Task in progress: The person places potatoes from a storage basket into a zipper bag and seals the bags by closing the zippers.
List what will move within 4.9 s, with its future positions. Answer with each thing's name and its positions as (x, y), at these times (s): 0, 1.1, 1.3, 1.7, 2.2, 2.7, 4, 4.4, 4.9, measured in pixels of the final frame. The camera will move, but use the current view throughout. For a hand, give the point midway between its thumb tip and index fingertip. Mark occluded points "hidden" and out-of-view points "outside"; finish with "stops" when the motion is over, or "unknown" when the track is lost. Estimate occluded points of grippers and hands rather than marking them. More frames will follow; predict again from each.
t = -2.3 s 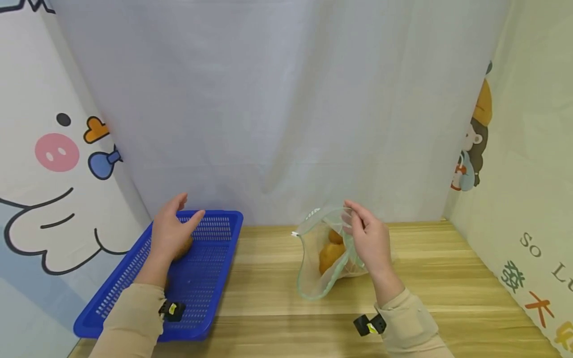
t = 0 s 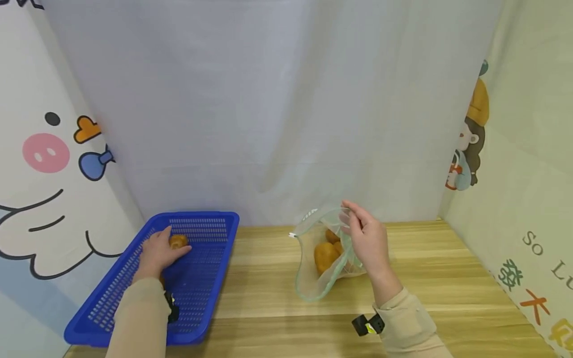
brown potato: (176, 245) (200, 247) (208, 247) (215, 249) (214, 249) (215, 221) (309, 237) (316, 242) (325, 245)
left hand: (183, 234) (206, 245) (214, 244) (220, 246) (219, 243) (217, 218) (303, 237) (311, 242) (318, 246)

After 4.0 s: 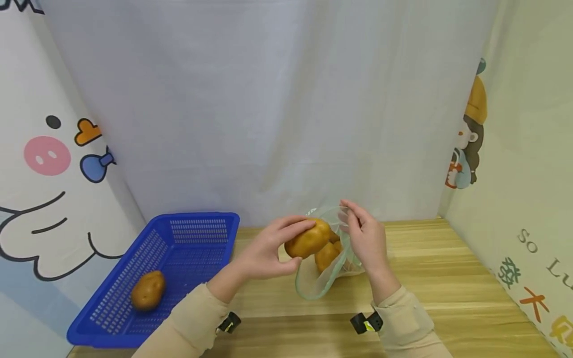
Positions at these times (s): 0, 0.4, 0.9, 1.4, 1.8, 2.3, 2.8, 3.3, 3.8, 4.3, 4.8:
brown potato: (308, 239) (315, 243) (324, 246) (315, 273) stops
brown potato: (148, 290) (148, 290) (148, 290) (148, 290) (148, 290) (148, 290) (148, 290) (148, 290) (148, 290) (159, 297) (163, 295)
left hand: (302, 238) (310, 243) (317, 246) (312, 252) (274, 250) (201, 249) (174, 257) (178, 272) (176, 281) (178, 289) (179, 288)

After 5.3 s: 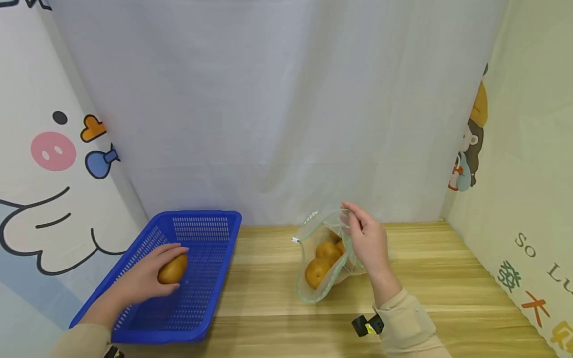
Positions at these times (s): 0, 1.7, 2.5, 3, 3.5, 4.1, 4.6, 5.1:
brown potato: (172, 268) (282, 259) (323, 262) (329, 254) (326, 261) (322, 271) stops
left hand: (188, 263) (287, 257) (325, 262) (328, 254) (327, 244) (321, 242) (303, 234) (295, 242)

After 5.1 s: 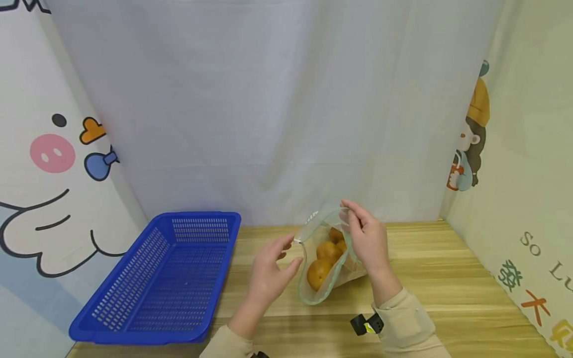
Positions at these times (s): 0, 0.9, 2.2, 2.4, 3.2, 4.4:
clear zipper bag with green dinosaur print: (334, 256) (330, 240) (308, 245) (303, 248) stops
brown potato: (320, 273) (315, 256) hidden hidden hidden hidden
left hand: (294, 243) (285, 224) (298, 166) (299, 173) (301, 176) (319, 169)
right hand: (339, 204) (346, 199) (316, 210) (315, 212) (328, 171) (322, 170)

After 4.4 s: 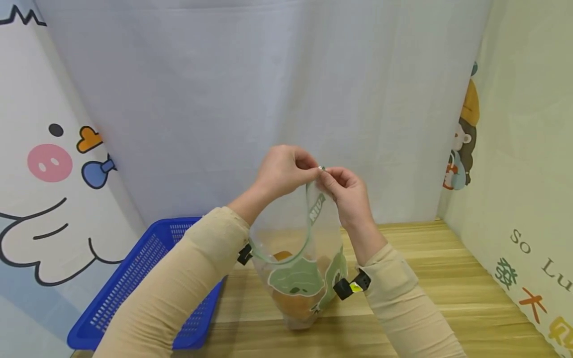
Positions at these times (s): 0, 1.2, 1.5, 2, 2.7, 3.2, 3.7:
clear zipper bag with green dinosaur print: (299, 251) (322, 244) (326, 242) (326, 238) (315, 279) (318, 274) hidden
left hand: (313, 172) (264, 194) (253, 196) (252, 197) (252, 200) (261, 199) unknown
right hand: (316, 173) (366, 173) (373, 174) (379, 184) (358, 199) (351, 199) unknown

